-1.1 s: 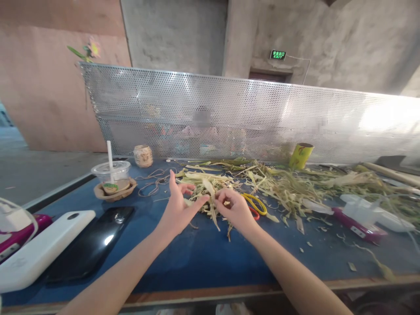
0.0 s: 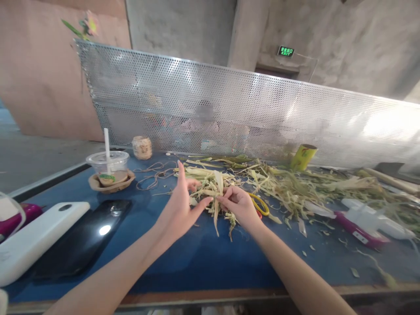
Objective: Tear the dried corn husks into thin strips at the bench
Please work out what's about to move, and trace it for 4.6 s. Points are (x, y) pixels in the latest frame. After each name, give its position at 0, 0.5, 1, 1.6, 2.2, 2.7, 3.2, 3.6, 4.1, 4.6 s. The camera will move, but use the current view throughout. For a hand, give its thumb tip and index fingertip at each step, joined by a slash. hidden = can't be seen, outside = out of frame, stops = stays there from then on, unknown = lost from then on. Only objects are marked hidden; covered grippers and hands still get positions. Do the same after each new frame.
pale corn husk strip: (217, 200) (219, 203) (213, 207) (207, 199) (211, 198) (207, 202) (206, 217) (211, 206) (216, 210) (217, 198)
left hand: (211, 199)/(184, 162) (210, 202)/(191, 164) (209, 192)/(183, 168) (205, 188)/(178, 165) (211, 199)/(190, 166) (210, 193)/(199, 168) (210, 195)/(212, 205) (207, 190)/(206, 177) (212, 200)/(188, 162) (213, 205)/(190, 164)
right hand: (217, 198)/(228, 201) (221, 199)/(232, 204) (219, 201)/(224, 202) (212, 206)/(219, 212) (221, 199)/(224, 205) (217, 198)/(212, 209) (215, 213)/(220, 224) (221, 206)/(225, 218) (216, 206)/(218, 199) (212, 203)/(213, 203)

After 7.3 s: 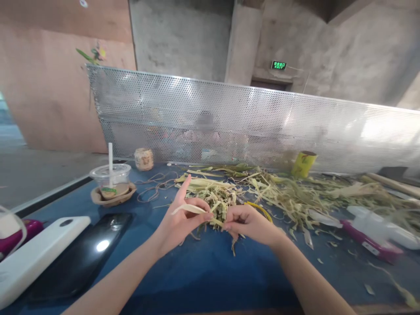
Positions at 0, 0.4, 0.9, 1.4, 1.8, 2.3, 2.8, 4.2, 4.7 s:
pale corn husk strip: (210, 218) (210, 211) (206, 212) (216, 216) (215, 216) (215, 221) (217, 219) (205, 208) (212, 217)
left hand: (210, 211)/(198, 178) (208, 205)/(209, 190) (207, 203)/(183, 175) (213, 217)/(201, 181) (211, 225)/(202, 193) (219, 226)/(204, 182) (218, 221)/(203, 182) (216, 215)/(211, 205) (219, 220)/(205, 199)
right hand: (222, 226)/(232, 232) (215, 223)/(210, 216) (209, 222)/(205, 226) (214, 213)/(213, 212) (219, 221)/(218, 225) (220, 214)/(222, 236) (221, 209)/(217, 224) (214, 228)/(211, 229) (217, 230)/(212, 230)

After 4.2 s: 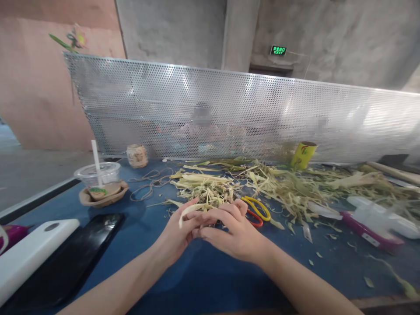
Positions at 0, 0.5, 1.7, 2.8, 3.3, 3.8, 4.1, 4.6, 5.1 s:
pale corn husk strip: (198, 207) (206, 216) (201, 217) (205, 221) (205, 220) (210, 215) (209, 217) (205, 219) (209, 215)
left hand: (210, 214)/(206, 203) (213, 220)/(199, 197) (209, 216)/(193, 185) (212, 223)/(197, 195) (213, 217)/(192, 192) (212, 216)/(183, 184) (212, 213)/(194, 191) (210, 213)/(201, 197) (212, 217)/(193, 186)
right hand: (207, 229)/(204, 230) (210, 231)/(204, 232) (214, 215)/(217, 218) (214, 228)/(209, 227) (209, 220)/(213, 221) (212, 213)/(218, 212) (211, 216)/(215, 214) (210, 226)/(209, 225) (210, 215)/(216, 215)

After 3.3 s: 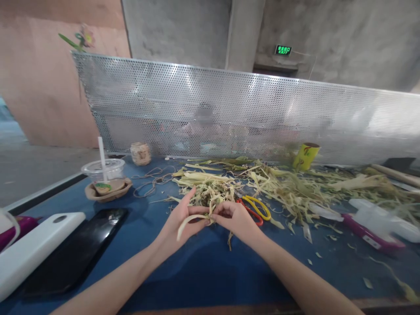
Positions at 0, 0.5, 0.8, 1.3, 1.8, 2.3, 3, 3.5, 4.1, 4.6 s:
pale corn husk strip: (206, 217) (211, 212) (210, 213) (206, 215) (210, 211) (204, 211) (207, 201) (215, 211) (221, 210) (221, 211)
left hand: (214, 214)/(193, 189) (212, 212)/(185, 181) (212, 210)/(195, 189) (211, 210)/(202, 194) (213, 213)/(195, 184) (213, 214)/(200, 192) (213, 215)/(186, 182) (210, 211)/(194, 185) (213, 212)/(195, 183) (211, 210)/(190, 182)
right hand: (210, 217)/(214, 218) (212, 209)/(219, 209) (212, 213)/(216, 211) (211, 222)/(209, 222) (211, 212)/(217, 212) (217, 215)/(212, 217) (216, 217)/(208, 217) (212, 213)/(227, 186) (212, 215)/(233, 178) (221, 209)/(214, 198)

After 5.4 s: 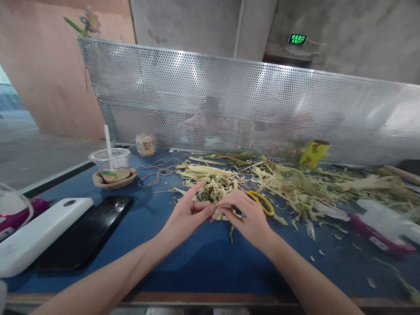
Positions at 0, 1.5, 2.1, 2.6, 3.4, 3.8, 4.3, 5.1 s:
pale corn husk strip: (218, 209) (217, 211) (210, 209) (214, 211) (212, 211) (210, 209) (207, 206) (202, 201)
left hand: (219, 205)/(203, 181) (213, 206)/(205, 183) (206, 207)/(200, 181) (211, 208)/(203, 181) (211, 209)/(202, 181) (209, 206)/(199, 180) (207, 204)/(200, 183) (201, 191)/(189, 177)
right hand: (222, 209)/(217, 208) (218, 215)/(210, 216) (216, 213)/(204, 208) (218, 215)/(205, 202) (216, 216)/(202, 209) (216, 215)/(207, 215) (216, 220)/(206, 214) (215, 230)/(200, 229)

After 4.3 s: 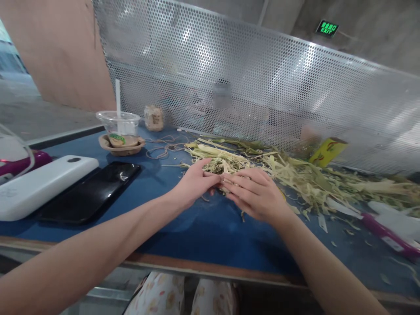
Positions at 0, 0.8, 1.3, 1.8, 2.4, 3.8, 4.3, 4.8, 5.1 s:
pale corn husk strip: (222, 180) (218, 174) (229, 181) (232, 179) (231, 182) (231, 179) (234, 178) (228, 180) (228, 179)
left hand: (222, 178)/(213, 159) (216, 164)/(202, 151) (228, 172)/(217, 146) (227, 167)/(216, 146) (232, 179)/(225, 147) (234, 174)/(218, 150) (235, 172)/(213, 144) (237, 180)/(214, 147) (237, 179)/(216, 143)
right hand: (231, 195)/(222, 187) (232, 203)/(217, 199) (234, 183)/(240, 191) (242, 180)/(242, 175) (228, 185)/(229, 187) (252, 166)/(244, 176) (230, 183)/(231, 182) (235, 181)/(235, 188) (236, 179)/(238, 189)

